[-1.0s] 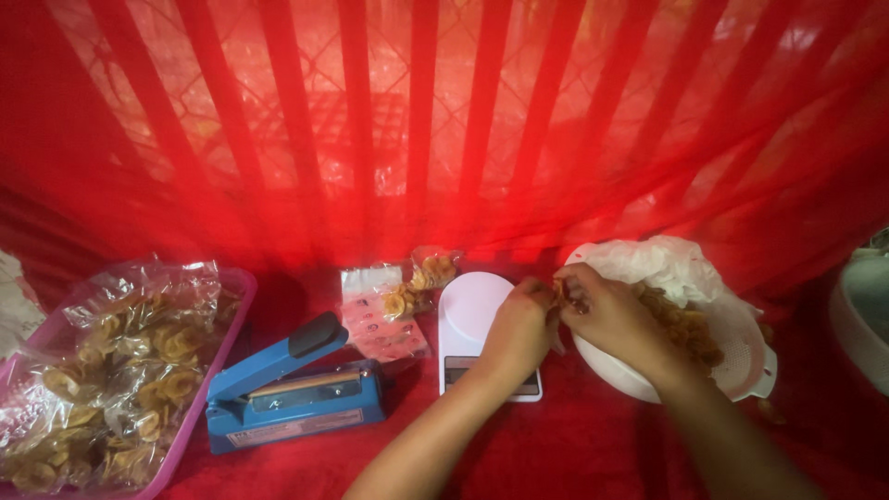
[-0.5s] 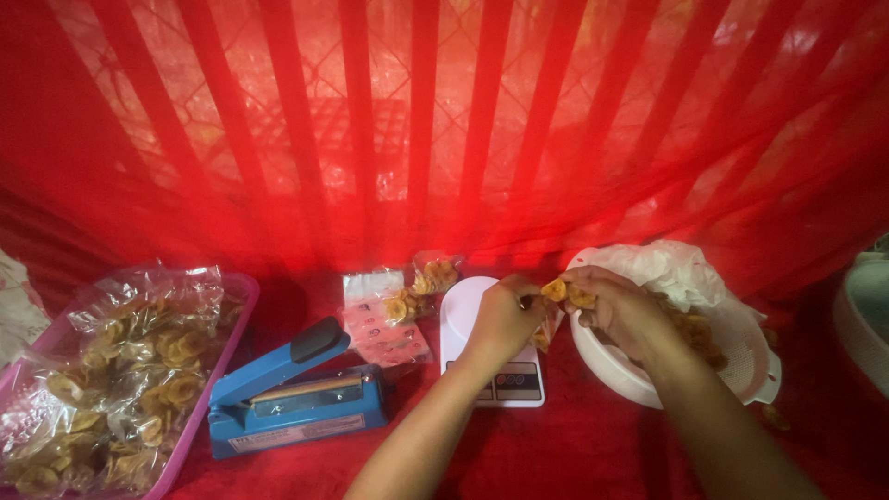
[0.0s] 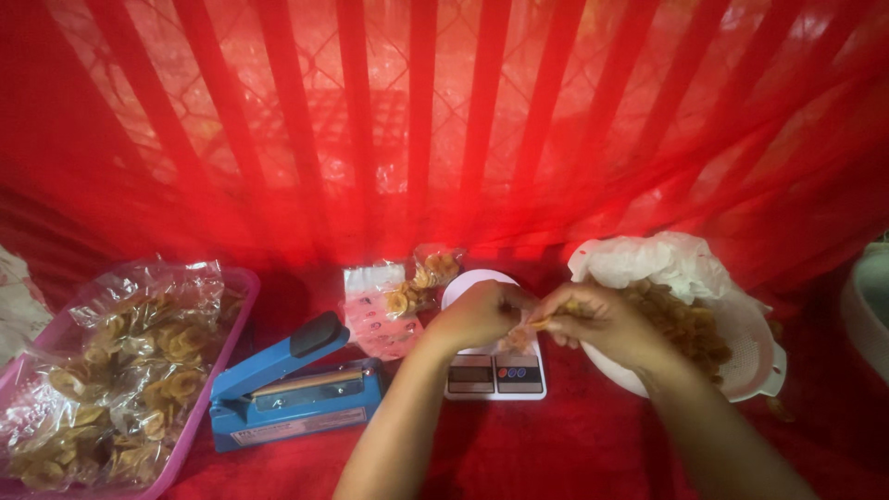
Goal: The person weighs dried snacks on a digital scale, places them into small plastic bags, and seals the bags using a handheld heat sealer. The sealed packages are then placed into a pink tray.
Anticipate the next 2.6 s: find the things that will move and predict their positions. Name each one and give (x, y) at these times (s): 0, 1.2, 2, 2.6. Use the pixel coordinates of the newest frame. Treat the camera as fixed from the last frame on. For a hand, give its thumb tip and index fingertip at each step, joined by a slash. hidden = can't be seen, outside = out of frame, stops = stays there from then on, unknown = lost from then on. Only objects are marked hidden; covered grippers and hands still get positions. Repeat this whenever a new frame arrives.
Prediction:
small clear plastic snack bag: (515, 339) (503, 324) (487, 293) (501, 299)
left hand: (520, 325)/(537, 314) (503, 300)/(509, 283) (480, 262)/(472, 246) (477, 286)/(493, 272)
right hand: (549, 321)/(542, 322) (510, 290)/(510, 278) (497, 279)/(498, 284) (521, 276)/(517, 269)

